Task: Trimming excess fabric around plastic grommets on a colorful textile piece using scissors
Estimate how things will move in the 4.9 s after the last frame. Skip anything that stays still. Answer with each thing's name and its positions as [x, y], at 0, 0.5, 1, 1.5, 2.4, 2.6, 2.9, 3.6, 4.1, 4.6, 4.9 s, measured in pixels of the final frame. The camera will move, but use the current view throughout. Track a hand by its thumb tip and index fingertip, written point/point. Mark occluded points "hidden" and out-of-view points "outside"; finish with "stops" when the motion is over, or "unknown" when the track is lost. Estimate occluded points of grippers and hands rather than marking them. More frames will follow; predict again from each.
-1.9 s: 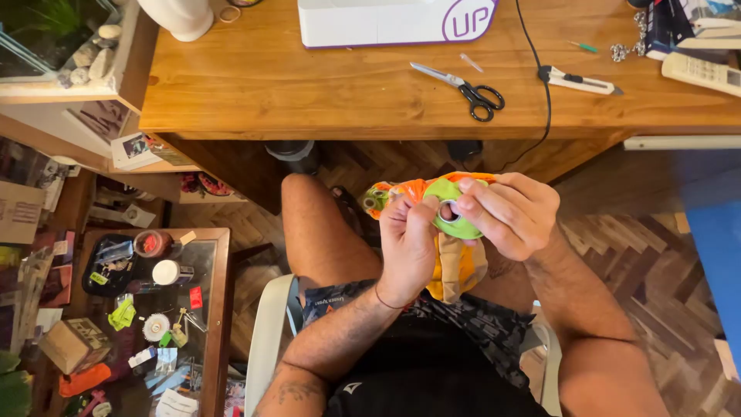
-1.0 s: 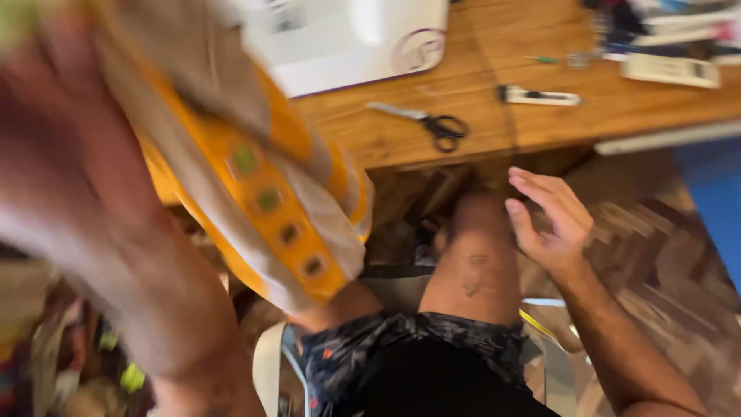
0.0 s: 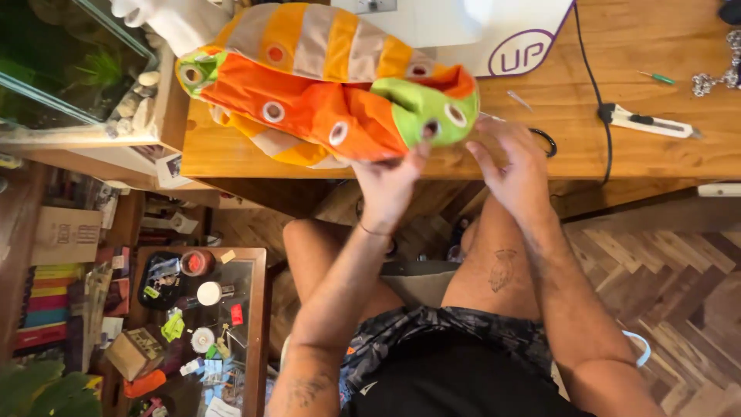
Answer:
orange, green and striped fabric piece with grommets: [324, 93] [342, 95] [352, 113] [412, 99] [344, 114] [348, 117] [349, 116] [345, 121] [345, 124] [346, 121] [340, 116]
white plastic grommet ring: outside outside outside outside [460, 164] [456, 166] [454, 166] [435, 185] [436, 191] [427, 180] [417, 178]
left hand: [433, 146]/[380, 109] [454, 170]/[424, 142] [370, 159]/[355, 133] [417, 160]/[400, 130] [460, 178]/[437, 152] [455, 175]/[436, 157] [455, 175]/[440, 161] [440, 195]/[434, 197] [438, 198]/[429, 203] [411, 188]/[402, 185] [413, 184]/[410, 179]
right hand: [474, 139]/[478, 122] [571, 140]/[569, 145] outside outside [463, 158]/[464, 142] [461, 156]/[462, 142] [472, 172]/[475, 192] [434, 192]/[433, 189] [433, 193]/[438, 194] [437, 188]/[441, 193] [426, 182]/[430, 192]

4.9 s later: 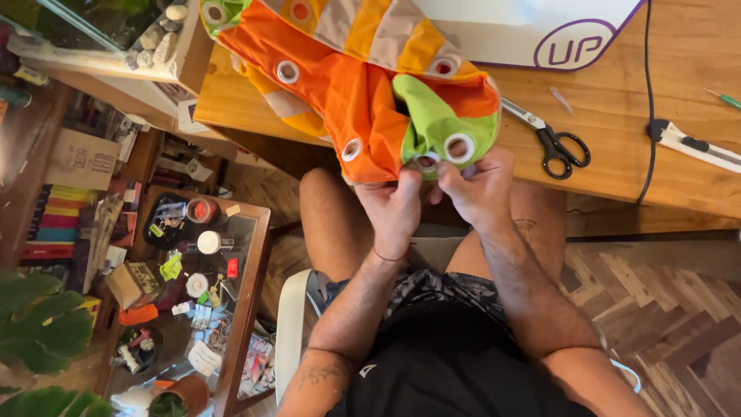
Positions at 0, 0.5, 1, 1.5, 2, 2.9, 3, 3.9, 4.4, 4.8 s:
white plastic grommet ring: [426, 162] [451, 168] [439, 179] [436, 184] [437, 182] [435, 174] [438, 178] [436, 187] [432, 175] [433, 174]
left hand: [422, 168]/[419, 163] [426, 194]/[418, 199] [428, 185]/[426, 182] [426, 185]/[416, 192] [425, 185]/[417, 185] [425, 173]/[420, 179] [428, 176]/[421, 182] [427, 173]/[433, 192] [421, 152]/[425, 183] [429, 163]/[424, 178]
right hand: [436, 169]/[437, 179] [457, 167]/[454, 180] [444, 179]/[440, 187] [443, 189]/[443, 196] [443, 189]/[445, 201] [435, 176]/[464, 186] [433, 176]/[459, 186] [446, 176]/[441, 188] [445, 156]/[441, 170] [445, 159]/[436, 176]

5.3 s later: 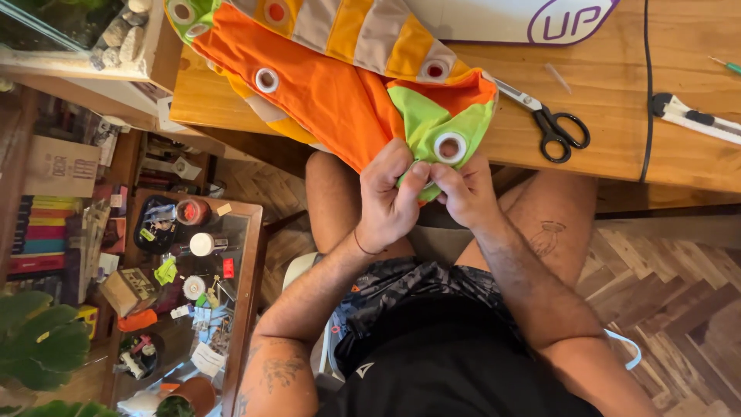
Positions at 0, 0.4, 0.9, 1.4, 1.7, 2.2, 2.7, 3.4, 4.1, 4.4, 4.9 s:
orange, green and striped fabric piece with grommets: [345, 79] [343, 78] [341, 73] [329, 66] [279, 25] [325, 55] [337, 50] [345, 47] [342, 51] [338, 50] [335, 53]
black-handled scissors: [542, 114] [542, 114] [542, 114] [542, 114] [542, 114] [542, 114] [542, 114] [542, 114] [618, 111] [555, 214] [555, 184]
white plastic grommet ring: [424, 177] [420, 180] [429, 160] [413, 149] [292, 108] [463, 141] [480, 140] stops
left hand: [418, 163]/[414, 185] [413, 160]/[418, 187] [420, 138]/[427, 166] [403, 131]/[406, 154] [259, 102]/[293, 120] [451, 121]/[433, 113] [488, 155]/[482, 140] [486, 155]/[492, 143] [485, 162]/[488, 145] [482, 163]/[486, 145] [474, 154]/[481, 143]
right hand: [438, 165]/[430, 181] [427, 155]/[419, 167] [444, 143]/[431, 164] [420, 138]/[413, 155] [289, 89]/[288, 109] [466, 126]/[473, 154] [479, 131]/[485, 165] [511, 122]/[535, 115] [615, 116]/[609, 113] [523, 167]/[526, 204] [492, 154]/[513, 182]

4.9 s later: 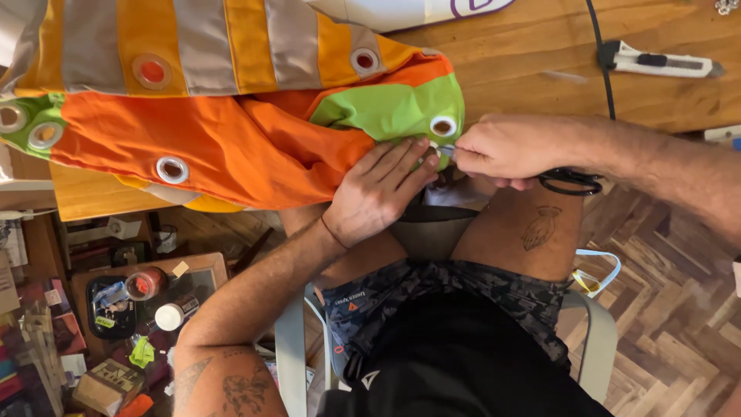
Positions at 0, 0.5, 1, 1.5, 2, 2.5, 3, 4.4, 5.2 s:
black-handled scissors: [521, 169] [520, 173] [511, 156] [513, 141] [512, 139] [519, 135] [517, 136] [512, 142] [519, 114]
left hand: [431, 174]/[435, 160] [425, 175]/[435, 158] [427, 170]/[434, 155] [427, 174]/[434, 161] [423, 174]/[431, 162] [423, 173]/[432, 165] [424, 176]/[432, 165] [426, 179]/[424, 168] [409, 163]/[409, 151]
right hand: [449, 159]/[478, 181] [446, 158]/[480, 173] [449, 153]/[474, 174] [464, 153]/[487, 165] [457, 158]/[470, 162] [452, 162]/[472, 160] [456, 151]/[465, 148] [446, 166]/[459, 159] [446, 149]/[467, 141]

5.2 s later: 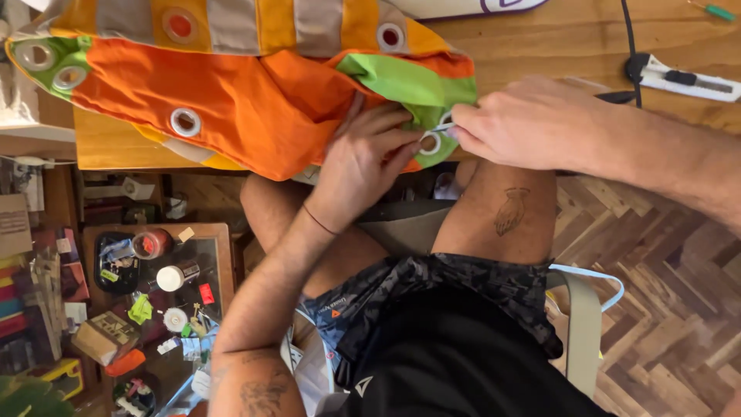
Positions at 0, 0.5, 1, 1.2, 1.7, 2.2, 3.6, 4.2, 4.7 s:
orange, green and striped fabric piece with grommets: [245, 75] [232, 84] [242, 90] stops
black-handled scissors: [538, 114] [499, 104] [501, 100] [499, 99] [499, 92] [506, 97] [506, 100] [505, 95] [508, 103]
white plastic grommet ring: [430, 142] [405, 146] [407, 142] stops
left hand: [422, 147]/[424, 136] [401, 146]/[409, 137] [419, 147]/[395, 145] [419, 150]/[396, 144] [417, 151]/[400, 118] [420, 149]/[395, 117] [417, 150]/[397, 121] [420, 149]/[394, 125] [420, 148]/[393, 138]
right hand: [461, 139]/[483, 134] [435, 139]/[461, 129] [435, 138]/[462, 129] [431, 135]/[459, 129] [429, 133]/[459, 137] [439, 135]/[462, 132] [450, 136]/[460, 127] [438, 135]/[460, 130] [444, 138]/[465, 127]

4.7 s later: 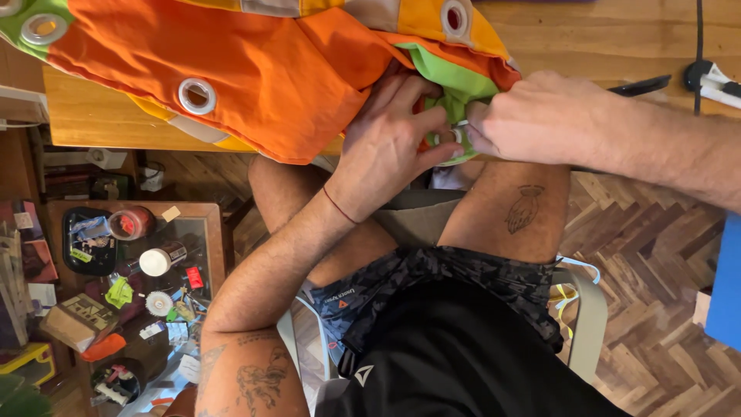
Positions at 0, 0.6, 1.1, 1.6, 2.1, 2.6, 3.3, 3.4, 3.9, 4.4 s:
orange, green and striped fabric piece with grommets: [264, 64] [266, 63] [267, 65] [270, 70] [280, 77] [276, 75] [277, 85] [278, 86] [275, 85] [276, 62]
black-handled scissors: [558, 104] [561, 119] [561, 132] [563, 144] [547, 192] [527, 164] [505, 68] [503, 68] [529, 93] [506, 223]
white plastic grommet ring: [448, 138] [447, 139] [449, 138] [448, 139] [453, 141] [452, 142] [426, 148] [426, 147] [429, 147] [453, 145]
left hand: [464, 149]/[435, 136] [460, 150]/[435, 135] [463, 147]/[436, 133] [468, 159]/[436, 137] [456, 162]/[448, 132] [461, 165]/[446, 133] [424, 174]/[412, 141] [423, 169]/[414, 142] [446, 163]/[420, 120] [450, 154]/[446, 137]
right hand: [482, 136]/[505, 125] [471, 144]/[502, 132] [477, 150]/[505, 144] [508, 137]/[505, 130] [477, 142]/[506, 186] [488, 153]/[504, 183] [459, 127]/[467, 110] [460, 123]/[466, 108] [462, 144]/[482, 134] [470, 160]/[465, 193]

